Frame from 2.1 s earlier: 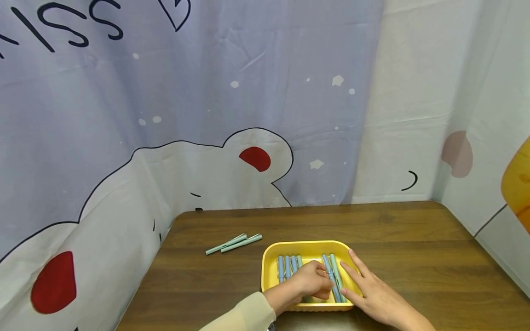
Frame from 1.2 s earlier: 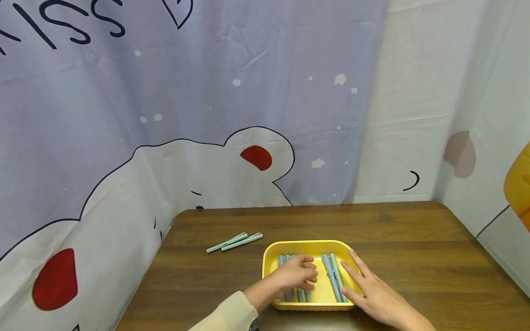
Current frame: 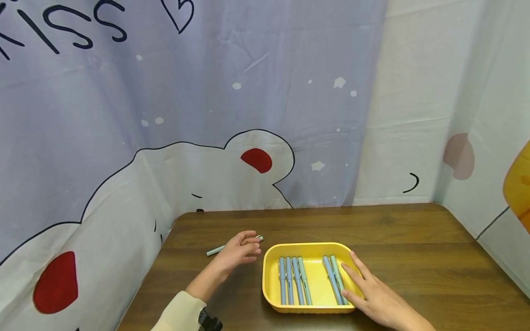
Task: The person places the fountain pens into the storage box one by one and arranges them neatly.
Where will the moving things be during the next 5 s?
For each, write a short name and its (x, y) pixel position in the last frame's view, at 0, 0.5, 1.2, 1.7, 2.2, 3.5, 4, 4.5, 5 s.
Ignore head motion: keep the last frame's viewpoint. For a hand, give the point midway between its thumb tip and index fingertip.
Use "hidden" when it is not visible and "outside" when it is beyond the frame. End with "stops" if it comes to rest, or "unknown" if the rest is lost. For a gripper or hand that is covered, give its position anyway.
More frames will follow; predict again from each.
mint green fountain pen: (243, 244) (243, 244) (243, 244) (244, 244) (251, 247) (279, 249) (299, 260) (312, 269) (318, 276)
left hand: (255, 237) (241, 237) (239, 247) (240, 246) (244, 249) (279, 251) (299, 262) (311, 270) (319, 278)

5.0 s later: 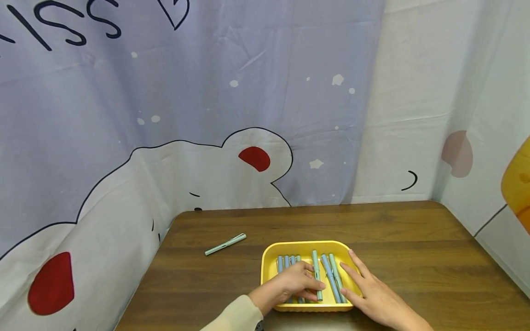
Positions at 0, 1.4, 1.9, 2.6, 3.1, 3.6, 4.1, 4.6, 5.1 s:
left hand: (317, 276) (320, 279) (311, 274) (280, 250) (250, 237) (227, 236) (223, 241) (226, 241) (225, 246)

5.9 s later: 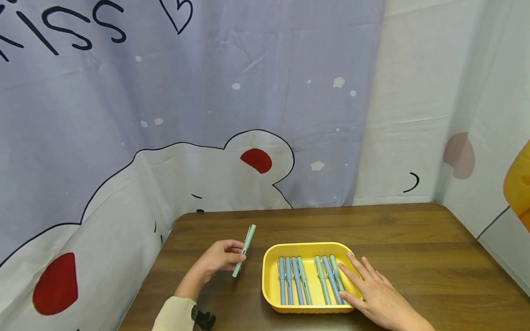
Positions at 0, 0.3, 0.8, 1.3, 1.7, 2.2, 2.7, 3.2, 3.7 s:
mint green fountain pen: (244, 250) (252, 248) (268, 250) (282, 261) (291, 268) (301, 267) (307, 271) (309, 271) (313, 279)
left hand: (244, 250) (252, 248) (268, 250) (282, 258) (292, 265) (301, 264) (306, 270) (308, 271) (312, 278)

